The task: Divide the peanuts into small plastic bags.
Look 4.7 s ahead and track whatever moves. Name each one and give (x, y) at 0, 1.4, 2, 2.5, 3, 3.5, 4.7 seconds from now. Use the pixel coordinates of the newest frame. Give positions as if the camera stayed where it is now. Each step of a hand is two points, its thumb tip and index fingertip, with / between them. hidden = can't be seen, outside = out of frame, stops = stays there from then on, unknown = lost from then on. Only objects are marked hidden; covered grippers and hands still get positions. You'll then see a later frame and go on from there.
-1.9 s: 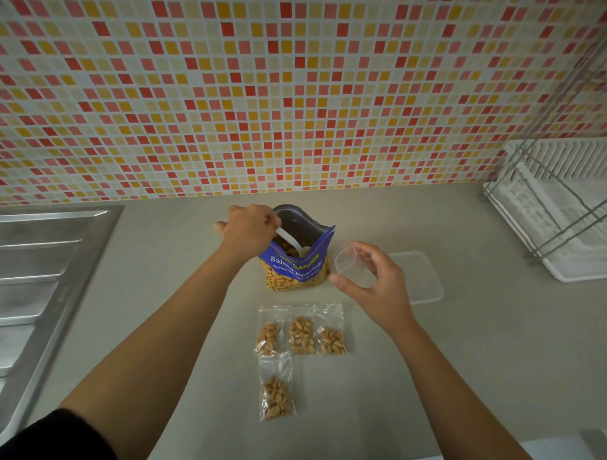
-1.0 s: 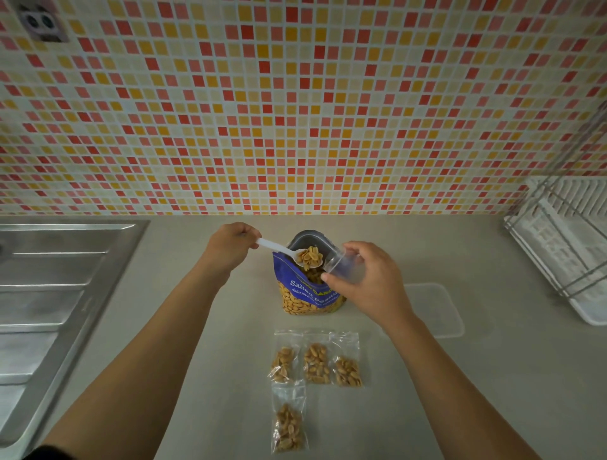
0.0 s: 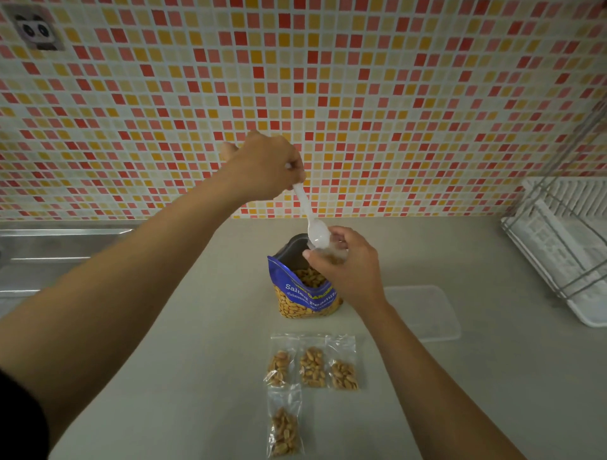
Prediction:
white plastic spoon: (308, 211) (305, 264) (275, 227) (288, 201) (312, 180) (296, 268) (291, 259)
small zip bag of peanuts: (334, 250) (364, 253) (344, 250) (329, 245) (336, 242) (359, 249) (333, 397)
left hand: (303, 163)/(301, 173) (287, 236)/(289, 242) (248, 205)/(254, 209) (268, 167)/(267, 178) (312, 127)/(304, 133) (304, 249)/(296, 240) (322, 412)/(315, 406)
right hand: (307, 251)/(327, 229) (355, 245)/(367, 228) (323, 245)/(346, 229) (307, 240)/(331, 222) (312, 237)/(334, 220) (350, 232)/(367, 222) (340, 374)/(342, 373)

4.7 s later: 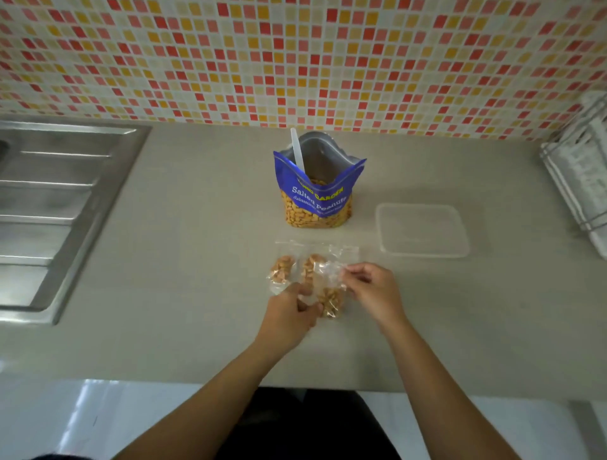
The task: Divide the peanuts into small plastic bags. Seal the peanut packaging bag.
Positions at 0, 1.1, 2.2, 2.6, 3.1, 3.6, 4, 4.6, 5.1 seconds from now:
white plastic spoon: (299, 156) (299, 156) (294, 168) (260, 189) (241, 252) (239, 257) stops
small zip bag of peanuts: (331, 292) (320, 315) stops
left hand: (319, 304)/(313, 299) (292, 209)/(289, 214) (291, 156)/(294, 144) (240, 221)/(237, 224) (231, 271)/(224, 290) (291, 182)/(285, 139) (285, 160)/(290, 151) (325, 163)/(322, 151) (338, 153)/(330, 153)
right hand: (340, 276)/(342, 274) (348, 229)/(348, 232) (351, 179)/(344, 169) (350, 173)/(346, 168) (352, 173)/(348, 169) (349, 176)/(344, 169) (356, 168)/(355, 166) (362, 162)/(356, 161) (363, 163)/(356, 160)

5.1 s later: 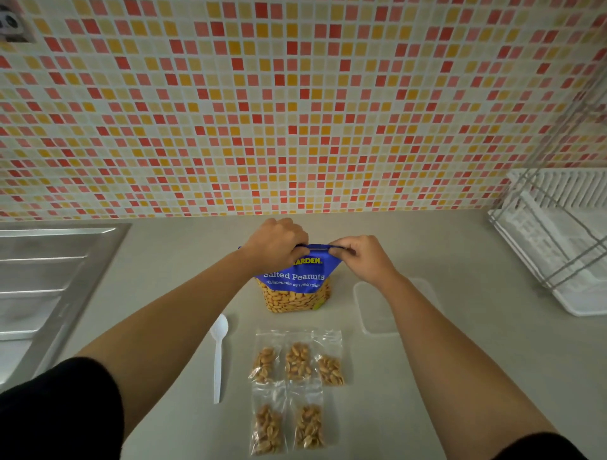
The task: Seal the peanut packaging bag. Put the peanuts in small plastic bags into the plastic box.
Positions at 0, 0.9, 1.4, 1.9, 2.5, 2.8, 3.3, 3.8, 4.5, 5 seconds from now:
blue salted peanuts pouch: (297, 279) (295, 273) (294, 233) (288, 202) stops
small zip bag of peanuts: (308, 418) (308, 418) (308, 418) (308, 418) (308, 418) (308, 418) (308, 418) (308, 418) (313, 417) (313, 351)
left hand: (309, 245)/(302, 243) (255, 246)/(258, 252) (252, 202)/(258, 208) (255, 175)/(259, 181) (249, 178)/(236, 176) (263, 227)/(254, 218) (278, 386)/(274, 368) (294, 401)/(290, 389) (300, 394)/(301, 398) (313, 331)/(314, 324)
right hand: (333, 250)/(327, 247) (330, 250)/(331, 249) (330, 209)/(326, 210) (316, 181)/(314, 182) (322, 177)/(328, 181) (319, 220)/(324, 213) (332, 370)/(326, 360) (320, 382)/(318, 378) (325, 392)/(323, 390) (327, 329)/(327, 333)

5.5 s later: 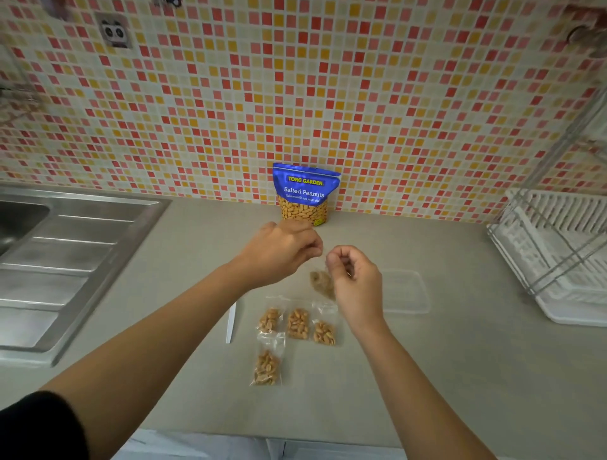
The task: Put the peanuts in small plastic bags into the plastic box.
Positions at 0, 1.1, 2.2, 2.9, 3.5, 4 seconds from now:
small zip bag of peanuts: (322, 277) (317, 369) (312, 374) stops
small zip bag of peanuts: (267, 362) (267, 362) (276, 352) (302, 336) (289, 344) (285, 370)
left hand: (319, 249)/(313, 248) (308, 366)/(299, 365) (273, 342)/(267, 337) (297, 316)/(292, 318) (283, 350)/(283, 349) (284, 357)/(268, 348)
right hand: (329, 255)/(327, 258) (325, 342)/(326, 342) (291, 323)/(288, 321) (314, 316)/(308, 317) (304, 319)/(303, 321) (312, 325)/(318, 323)

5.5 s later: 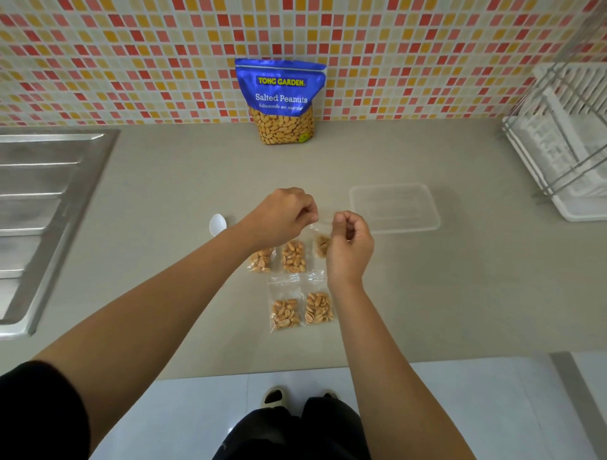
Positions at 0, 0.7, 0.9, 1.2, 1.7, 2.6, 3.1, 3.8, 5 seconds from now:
small zip bag of peanuts: (323, 241) (313, 296) (314, 302) stops
small zip bag of peanuts: (294, 253) (294, 253) (294, 253) (294, 253) (291, 247) (297, 220) (307, 220) (297, 264) (296, 303)
left hand: (316, 213)/(312, 215) (314, 295)/(298, 288) (312, 299)/(295, 294) (283, 240)/(281, 233) (294, 228)/(290, 223) (306, 193)/(307, 191) (311, 193)/(304, 194) (288, 267)/(282, 254) (263, 240)/(256, 223)
right hand: (340, 214)/(336, 213) (331, 265)/(329, 268) (327, 271)/(328, 274) (314, 241)/(317, 244) (305, 234)/(306, 233) (313, 195)/(310, 195) (327, 193)/(322, 194) (314, 236)/(313, 240) (269, 234)/(271, 235)

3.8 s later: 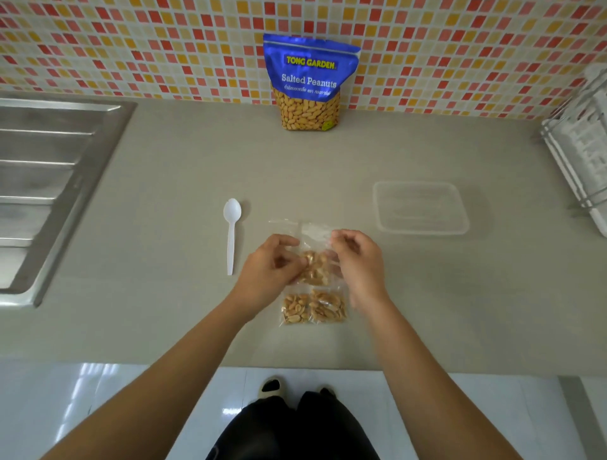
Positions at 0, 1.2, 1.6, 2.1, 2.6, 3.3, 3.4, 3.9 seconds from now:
small zip bag of peanuts: (316, 260) (307, 299) stops
small zip bag of peanuts: (283, 229) (274, 240) (290, 205) (315, 186) (321, 179) (300, 218) (289, 244) (272, 296)
left hand: (306, 262)/(300, 247) (278, 231)/(271, 212) (283, 194)/(281, 186) (309, 160)/(312, 153) (325, 154)/(319, 157) (289, 226)/(286, 209) (277, 250)/(275, 236) (265, 297)/(256, 279)
right hand: (335, 231)/(333, 235) (286, 225)/(287, 226) (310, 181)/(309, 178) (332, 161)/(329, 159) (341, 148)/(337, 151) (319, 194)/(316, 196) (306, 213)/(305, 217) (289, 263)/(291, 262)

